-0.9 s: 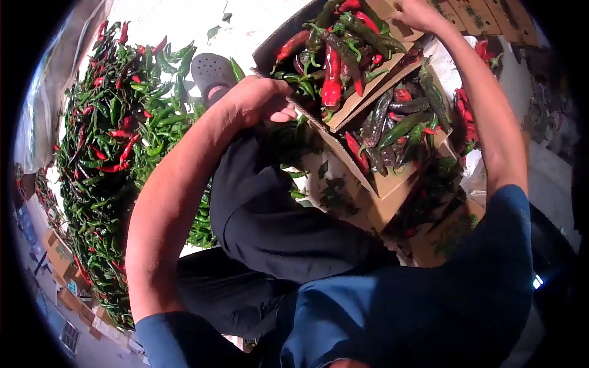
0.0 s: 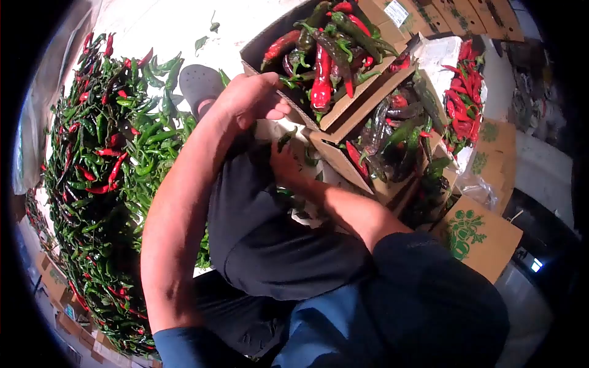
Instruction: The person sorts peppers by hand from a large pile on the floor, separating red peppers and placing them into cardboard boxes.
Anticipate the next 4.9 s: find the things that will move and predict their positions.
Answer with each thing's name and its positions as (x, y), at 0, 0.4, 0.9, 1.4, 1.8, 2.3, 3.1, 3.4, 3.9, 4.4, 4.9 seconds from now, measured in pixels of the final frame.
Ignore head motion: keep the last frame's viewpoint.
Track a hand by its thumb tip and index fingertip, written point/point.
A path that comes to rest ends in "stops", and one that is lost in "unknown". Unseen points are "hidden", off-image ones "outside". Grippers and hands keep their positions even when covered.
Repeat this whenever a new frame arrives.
open cardboard box of red and dark green peppers: (324, 61) (328, 71) (333, 24) stops
long green pepper: hidden hidden hidden hidden hidden hidden hidden hidden (172, 321) (174, 349) (215, 331)
left hand: (276, 80)/(282, 89) (291, 99)/(295, 121) (132, 137)/(142, 135) (222, 280)/(224, 274) (311, 205)/(300, 187) (277, 226)/(279, 212) (221, 265)/(220, 266) (204, 258)/(203, 260) (161, 324)/(164, 312) (169, 350)/(170, 345) (200, 335)/(202, 322)
right hand: (268, 163)/(276, 141) (253, 179)/(250, 162) (296, 162)/(298, 149) (258, 139)/(255, 119) (241, 144)/(241, 123) (213, 177)/(209, 156) (242, 161)/(244, 154) (254, 91)/(260, 84) (161, 233)/(159, 227) (159, 232)/(157, 221) (211, 342)/(191, 323)

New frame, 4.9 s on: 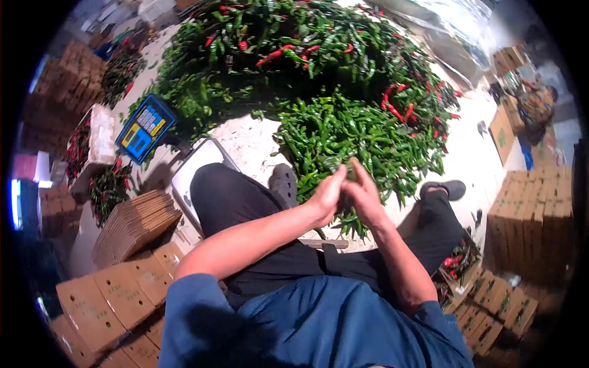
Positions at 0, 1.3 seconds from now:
left hand: (343, 168)/(357, 179) (135, 254)/(129, 250)
right hand: (343, 182)/(349, 162) (336, 210)/(337, 204)

